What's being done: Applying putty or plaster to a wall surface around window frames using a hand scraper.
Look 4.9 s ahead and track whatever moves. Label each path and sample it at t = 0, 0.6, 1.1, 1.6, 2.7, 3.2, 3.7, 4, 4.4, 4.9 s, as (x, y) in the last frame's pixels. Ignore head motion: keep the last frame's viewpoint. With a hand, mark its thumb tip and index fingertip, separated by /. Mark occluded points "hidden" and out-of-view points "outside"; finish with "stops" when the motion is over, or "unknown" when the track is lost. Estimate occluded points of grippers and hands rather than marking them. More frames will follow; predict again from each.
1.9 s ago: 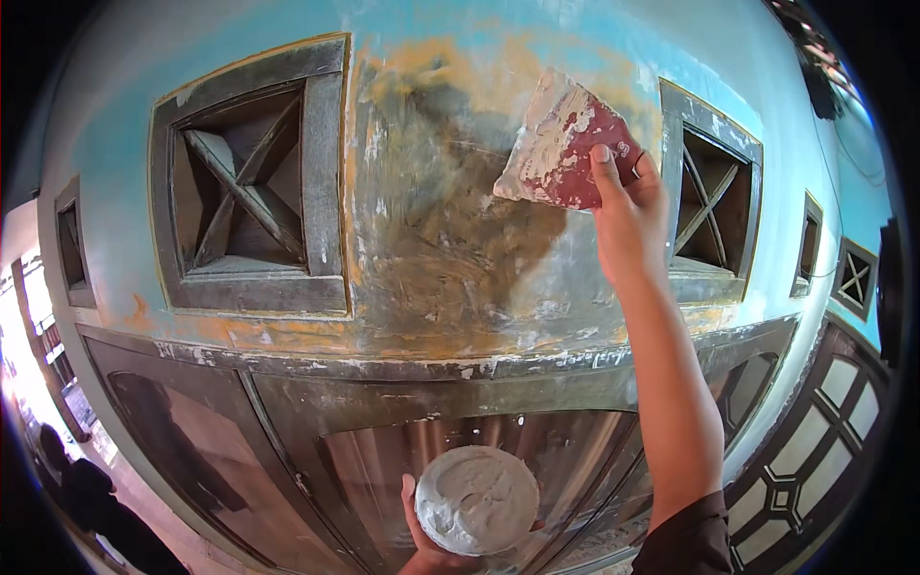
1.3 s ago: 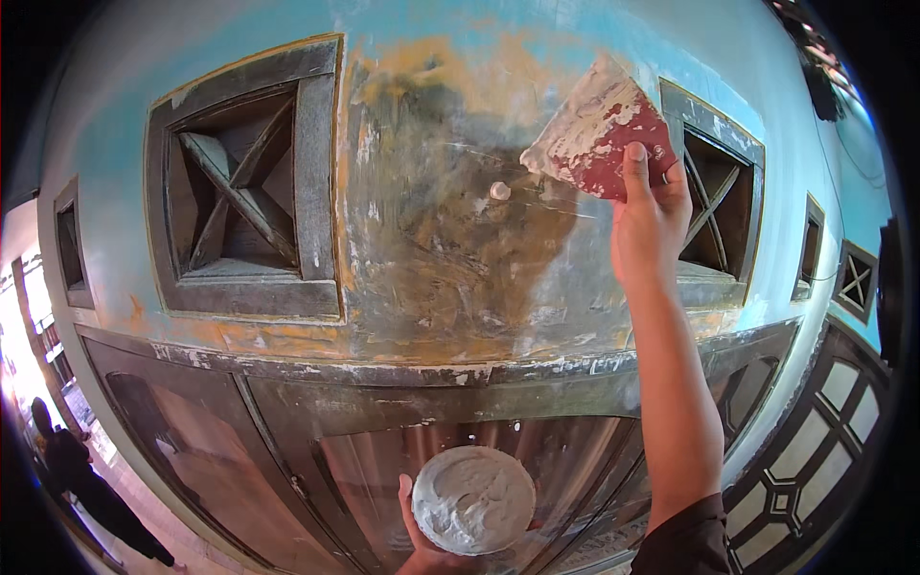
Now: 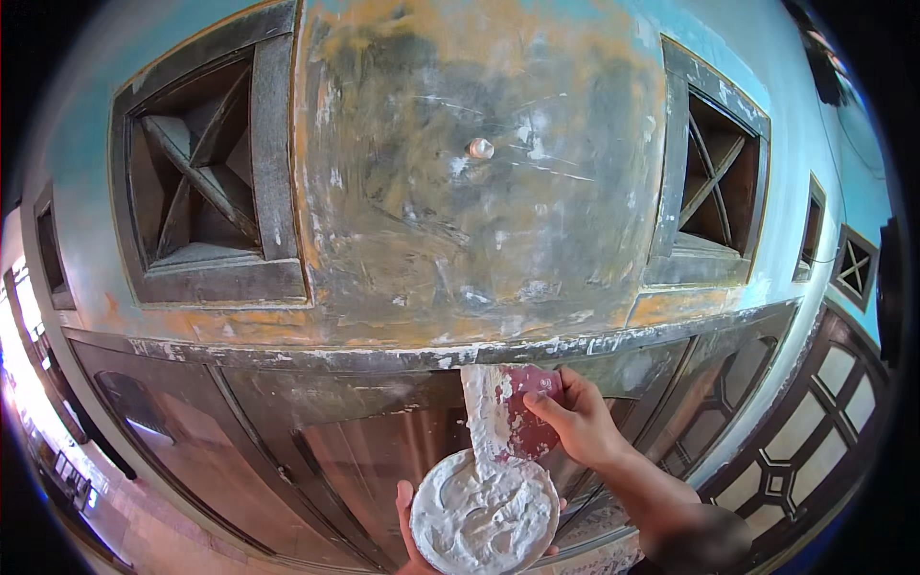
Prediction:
red plastic putty scraper: (510, 411) (551, 409) (592, 372) (495, 103) (550, 278) (509, 244) (543, 134) (513, 156) (466, 311) (502, 246)
round tub of white putty: (484, 513) (489, 524) (483, 524) hidden hidden (451, 521) (443, 518) (432, 520) (428, 517) (420, 518)
left hand: (395, 475)/(468, 455) (403, 492)/(470, 477) (407, 498)/(471, 484) unknown
right hand: (528, 393)/(529, 392) (573, 400)/(584, 398) (619, 362)/(623, 348) (518, 161)/(505, 111) (555, 340)/(534, 286) (511, 314)/(486, 258) (571, 228)/(531, 150) (520, 218)/(483, 155) (481, 385)/(451, 329) (509, 310)/(479, 258)

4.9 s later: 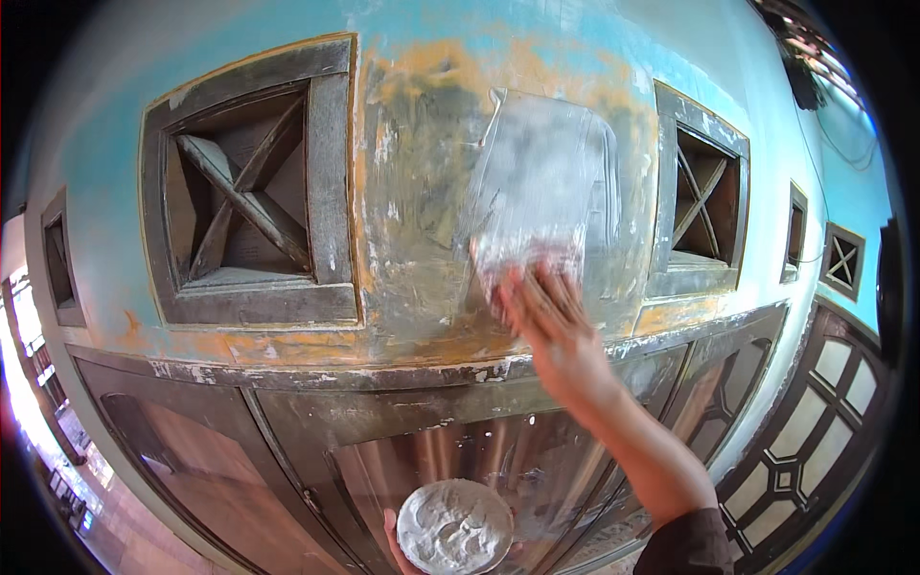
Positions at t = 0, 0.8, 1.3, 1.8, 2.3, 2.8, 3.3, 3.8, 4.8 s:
red plastic putty scraper: (528, 270) (586, 277) (618, 127) (555, 342) (565, 181) (589, 185) (576, 344) (628, 245) (426, 116)
round tub of white putty: (454, 528) (473, 519) (485, 519) (496, 519) (503, 518) (491, 524) (489, 524) (479, 532) (436, 517)
left hand: (384, 512)/(437, 494) (401, 509)/(460, 483) unknown
right hand: (534, 326)/(510, 281) (593, 325)/(571, 284) (622, 184)/(603, 135) (556, 399)/(541, 359) (554, 245)/(543, 196) (606, 261)/(577, 198) (576, 395)/(568, 360) (661, 249)/(645, 230) (406, 178)/(388, 128)

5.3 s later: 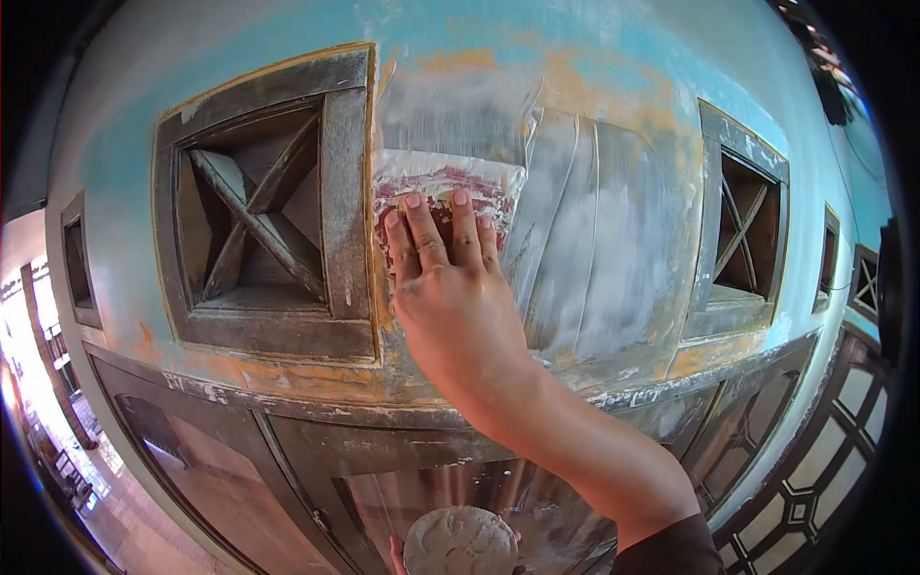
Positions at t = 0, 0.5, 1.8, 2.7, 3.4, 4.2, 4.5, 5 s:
red plastic putty scraper: (447, 198) (436, 280) (489, 304) (441, 346) (424, 349) (431, 332) (425, 253) (440, 309)
round tub of white putty: (460, 546) hidden hidden (459, 564) (465, 573) (465, 563) (464, 565) (454, 574)
right hand: (412, 279)/(403, 214) (414, 358)/(402, 299) (535, 318)/(515, 287) (429, 410)/(414, 364) (450, 344)/(452, 335) (442, 299)/(440, 284) (430, 220)/(415, 219) (443, 272)/(445, 262)

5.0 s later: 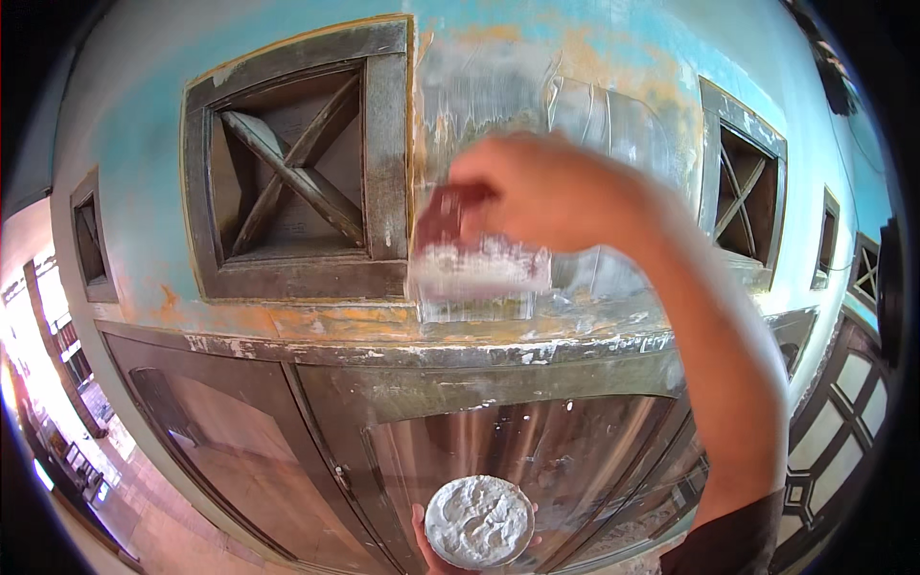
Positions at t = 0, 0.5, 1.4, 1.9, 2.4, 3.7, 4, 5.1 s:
red plastic putty scraper: (474, 247) (475, 158) (463, 180) (474, 280) (546, 84) (627, 197) (653, 64) (566, 213)
round tub of white putty: (479, 522) (487, 518) (479, 524) (486, 524) hidden hidden (527, 509) (541, 502)
right hand: (479, 213)/(479, 205) (492, 121)/(483, 124) (486, 151)/(482, 151) (489, 280)/(494, 273) (569, 68)/(578, 60) (639, 184)/(645, 176) (679, 50)/(682, 46) (582, 176)/(581, 188)

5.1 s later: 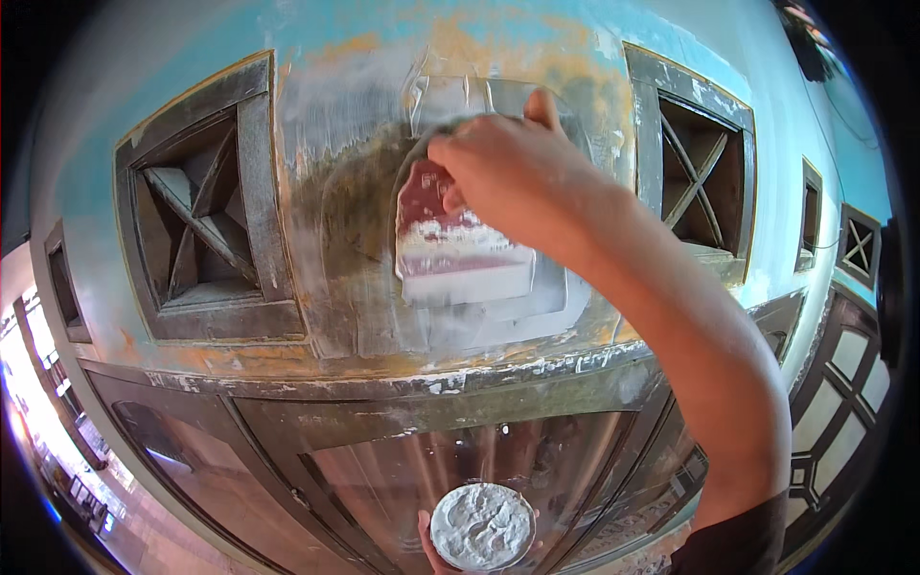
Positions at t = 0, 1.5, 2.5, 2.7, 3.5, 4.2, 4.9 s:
red plastic putty scraper: (457, 230) (403, 271) (395, 211) (442, 254) (384, 31) (492, 19) (611, 47)
round tub of white putty: (482, 526) (446, 544) (430, 545) (432, 547) (421, 532) (426, 527) (430, 523)
left hand: (423, 510)/(499, 486) (378, 525)/(445, 505) (370, 531)/(439, 511) (372, 531)/(441, 511) (357, 510)/(419, 495) unknown
right hand: (473, 185)/(474, 199) (414, 244)/(421, 236) (469, 229)/(467, 233) (512, 303)/(518, 319) (391, 8)/(434, 14) (492, 11)/(545, 2) (614, 38)/(646, 46)

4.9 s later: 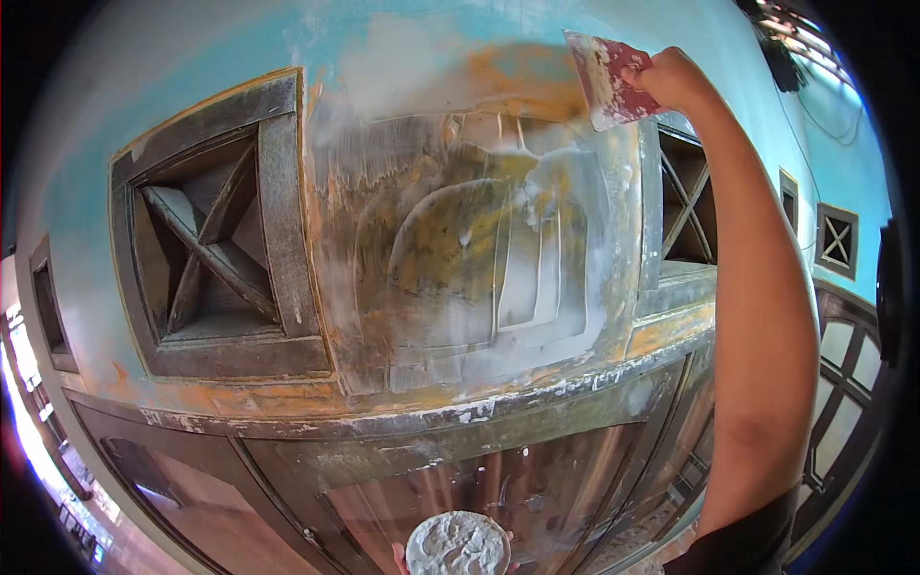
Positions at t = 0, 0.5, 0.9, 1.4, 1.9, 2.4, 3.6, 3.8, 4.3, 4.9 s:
red plastic putty scraper: (611, 81) (667, 213) (632, 460) (581, 529) (579, 539) (591, 539) (599, 533) (603, 531) (614, 479) (589, 52)
round tub of white putty: (457, 549) (478, 555) (507, 546) (524, 545) (540, 543) (549, 543) (554, 546) (554, 545) (563, 539) (539, 529)
left hand: (393, 545)/(453, 521) (407, 547)/(462, 523) (440, 534)/(515, 510) (455, 540)/(505, 512) (471, 541)/(534, 508) (481, 543)/(547, 509) (483, 544)/(550, 511) (484, 542)/(549, 512) (495, 534)/(566, 500) (462, 511)/(537, 479)
right hand: (615, 72)/(642, 78) (696, 220)/(696, 203) (651, 455)/(650, 440) (615, 540)/(600, 532) (609, 558)/(587, 549) (621, 552)/(600, 545) (628, 547)/(604, 544) (632, 544)/(610, 539) (637, 473)/(618, 463) (633, 85)/(606, 53)

